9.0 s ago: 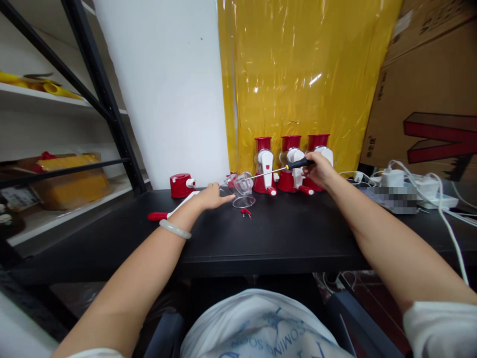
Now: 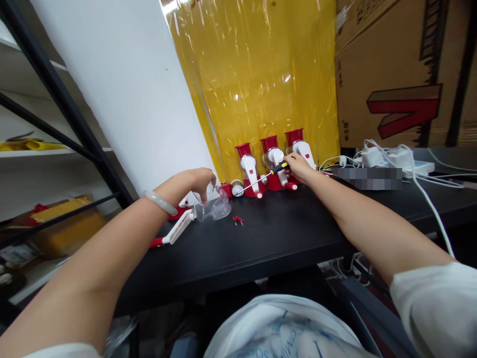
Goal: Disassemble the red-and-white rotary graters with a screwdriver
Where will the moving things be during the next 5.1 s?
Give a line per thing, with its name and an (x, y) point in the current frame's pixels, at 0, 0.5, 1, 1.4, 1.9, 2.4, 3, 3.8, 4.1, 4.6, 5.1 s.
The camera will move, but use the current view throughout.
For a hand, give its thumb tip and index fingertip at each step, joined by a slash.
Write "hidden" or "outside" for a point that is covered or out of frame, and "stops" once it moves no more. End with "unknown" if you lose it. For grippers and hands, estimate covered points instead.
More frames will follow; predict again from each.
black and yellow screwdriver: (269, 173) (265, 164) (260, 154) (248, 168) (238, 172) (241, 168) (246, 172) (245, 175) (244, 175) stops
clear plastic grater housing: (212, 203) (210, 187) (201, 187) (194, 187) (194, 180) (190, 171) (178, 166) stops
left hand: (204, 202)/(214, 189) (205, 184)/(204, 167) unknown

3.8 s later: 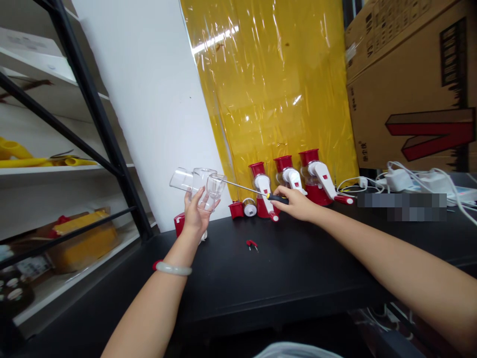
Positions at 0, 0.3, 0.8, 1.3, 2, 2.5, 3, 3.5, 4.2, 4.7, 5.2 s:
black and yellow screwdriver: (262, 194) (261, 194) (259, 194) (259, 196) (261, 185) (256, 184) (259, 188) (251, 192) (251, 207) (259, 212) (260, 214)
clear plastic grater housing: (200, 184) (199, 184) (197, 184) (197, 184) (197, 185) (195, 185) (196, 186) (188, 174) (213, 152) (225, 153) (224, 153)
left hand: (204, 191)/(193, 189) (204, 191)/(192, 188) (202, 191)/(191, 190) (202, 191)/(191, 189) (201, 191)/(191, 190) (199, 190)/(191, 191) (199, 191)/(193, 192) (196, 182)/(185, 179) (214, 158)/(203, 156) (227, 162)/(214, 156) (225, 162)/(211, 154)
right hand: (272, 203)/(275, 202) (272, 202)/(274, 201) (271, 202)/(267, 196) (270, 200)/(274, 203) (280, 184)/(285, 178) (278, 182)/(285, 183) (284, 174)/(282, 185) (266, 212)/(266, 204) (253, 238)/(257, 231) (257, 244)/(259, 236) (258, 235)/(257, 219)

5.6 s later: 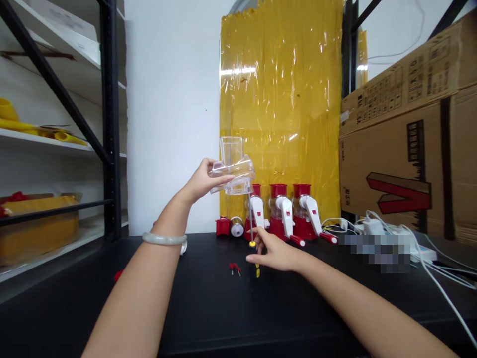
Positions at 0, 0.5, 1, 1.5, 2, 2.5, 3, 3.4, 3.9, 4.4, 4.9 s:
right hand: (248, 261)/(248, 236) (251, 268)/(246, 235) (255, 269)/(245, 237) (258, 272)/(244, 241) (259, 277)/(246, 247) (264, 282)/(245, 254) (258, 282)/(247, 258) (260, 278)/(245, 253) (259, 275)/(247, 248) (257, 269)/(246, 247) (259, 279)/(243, 249)

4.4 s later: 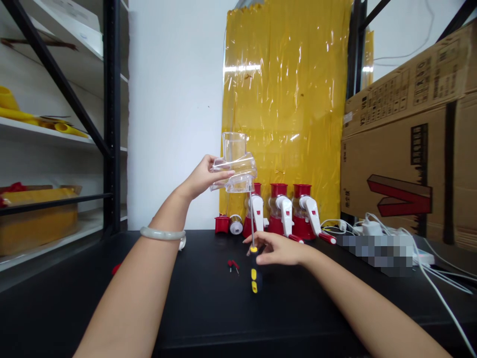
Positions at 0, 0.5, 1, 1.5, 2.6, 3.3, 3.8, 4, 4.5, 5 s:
right hand: (255, 266)/(245, 245) (258, 276)/(242, 246) (257, 279)/(241, 251) (255, 277)/(244, 259) (251, 269)/(251, 255) (255, 275)/(241, 244) (255, 275)/(243, 243) (257, 278)/(242, 241) (257, 277)/(242, 244) (255, 277)/(243, 250)

